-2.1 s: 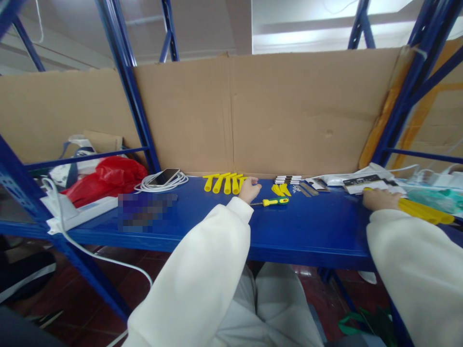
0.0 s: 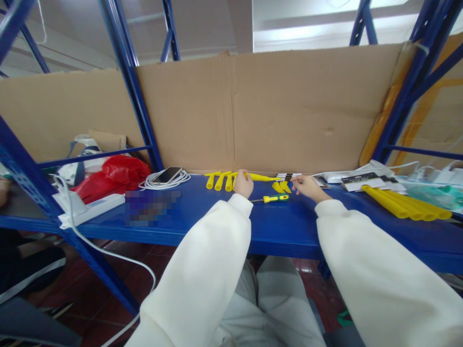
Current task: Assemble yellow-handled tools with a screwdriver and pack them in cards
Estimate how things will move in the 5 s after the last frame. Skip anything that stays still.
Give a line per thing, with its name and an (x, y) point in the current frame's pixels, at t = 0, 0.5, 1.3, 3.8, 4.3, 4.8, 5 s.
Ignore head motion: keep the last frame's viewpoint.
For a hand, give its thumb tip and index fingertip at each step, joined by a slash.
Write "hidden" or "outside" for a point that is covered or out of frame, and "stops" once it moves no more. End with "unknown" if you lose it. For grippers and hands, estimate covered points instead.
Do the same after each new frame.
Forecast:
yellow T-shaped scraper handle: (258, 177) (262, 175) (264, 181) (265, 190) stops
metal scraper blade: hidden hidden hidden hidden (306, 185) (300, 178) (283, 176)
right hand: (294, 182)/(288, 182) (287, 185)/(281, 180) (276, 185)/(268, 179) unknown

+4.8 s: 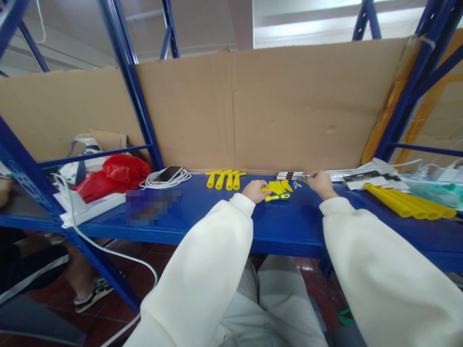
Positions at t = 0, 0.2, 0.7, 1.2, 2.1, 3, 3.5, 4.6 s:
metal scraper blade: (301, 176) (285, 174) (276, 182) (272, 183) (275, 180) (283, 185) (285, 186) (274, 183)
right hand: (307, 178)/(306, 177) (295, 175)/(295, 173) (282, 188)/(278, 183) (279, 189)/(281, 190) (281, 184)/(285, 188) (278, 183)/(284, 187) (278, 178)/(284, 183) (286, 190)/(282, 184)

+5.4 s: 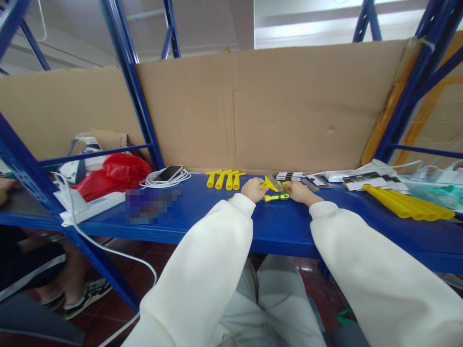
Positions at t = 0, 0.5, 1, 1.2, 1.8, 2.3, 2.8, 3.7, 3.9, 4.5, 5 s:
yellow plastic clamp plate: (284, 185) (285, 185) (288, 184) (294, 176) (301, 180) (290, 186) (287, 175) (275, 183) stops
right hand: (286, 190)/(281, 187) (292, 188)/(288, 185) (296, 186)/(292, 186) (298, 178)/(297, 178) (298, 181)/(297, 180) (296, 190)/(295, 191) (288, 178)/(289, 182) (271, 181)/(280, 188) (271, 181)/(280, 188) (276, 182)/(281, 184) (273, 184)/(271, 185)

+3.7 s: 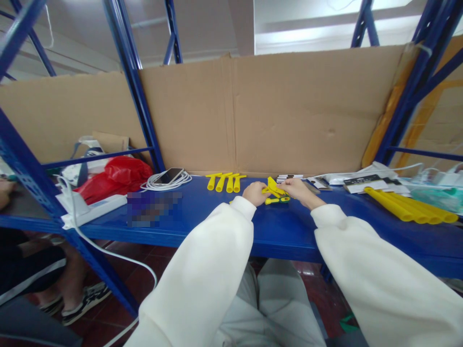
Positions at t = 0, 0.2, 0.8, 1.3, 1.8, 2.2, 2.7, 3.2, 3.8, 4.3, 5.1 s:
yellow T-shaped scraper handle: (266, 190) (266, 190) (266, 190) (266, 190) (266, 189) (267, 192) (268, 194) (269, 196) stops
yellow plastic clamp plate: (276, 186) (275, 186) (275, 188) (275, 188) (277, 187) (278, 188) (277, 191) (279, 192) (281, 194) stops
left hand: (268, 193)/(268, 191) (269, 193)/(268, 190) (269, 193)/(269, 190) (269, 194)/(269, 191) (270, 191)/(273, 182) (270, 193)/(276, 185) (269, 195)/(277, 188) (271, 197)/(279, 191) (273, 198)/(280, 194) stops
right hand: (271, 184)/(281, 190) (272, 184)/(281, 191) (277, 184)/(282, 186) (274, 187)/(272, 187) (277, 182)/(273, 182) (278, 184)/(279, 186) (296, 185)/(292, 185) (302, 192)/(293, 191) (298, 194)/(295, 196) unknown

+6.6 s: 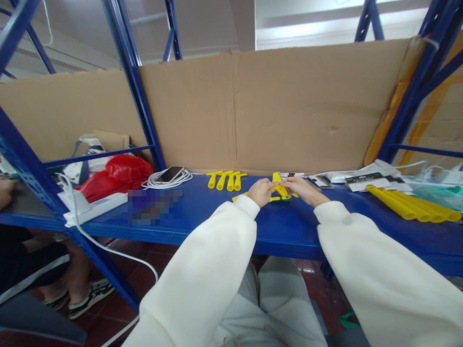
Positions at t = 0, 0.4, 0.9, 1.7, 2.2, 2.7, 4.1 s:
yellow T-shaped scraper handle: (270, 191) (271, 190) (266, 174) (258, 204) stops
yellow plastic clamp plate: (280, 186) (280, 186) (270, 169) (268, 181) stops
left hand: (272, 189)/(279, 184) (271, 191)/(275, 178) (266, 176)/(270, 168) (270, 189)/(269, 187) (271, 189)/(270, 187) (271, 189)/(270, 187) (274, 186)/(271, 186)
right hand: (278, 183)/(282, 187) (278, 183)/(282, 187) (304, 183)/(302, 186) (303, 189)/(300, 190) (303, 190)/(302, 188) (297, 188)/(295, 188) (274, 181)/(278, 184)

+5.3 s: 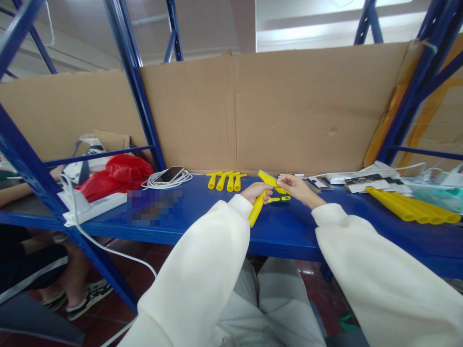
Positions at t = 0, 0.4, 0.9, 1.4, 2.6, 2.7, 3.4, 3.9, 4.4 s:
yellow plastic clamp plate: (268, 179) (269, 180) (269, 180) (262, 176) (259, 181) stops
green and yellow screwdriver: (277, 200) (277, 200) (277, 200) (277, 200) (291, 174) (291, 174) (291, 175) (290, 173) (287, 173)
left hand: (273, 188)/(271, 187) (274, 188)/(272, 186) (273, 189)/(274, 187) (266, 183)/(264, 182) (263, 188)/(264, 185) stops
right hand: (274, 182)/(278, 184) (274, 182)/(279, 181) (276, 183)/(277, 179) (278, 194)/(278, 189) (297, 161)/(302, 169) (297, 162)/(301, 170) (297, 161)/(302, 169) (297, 158)/(298, 167) (299, 157)/(298, 170)

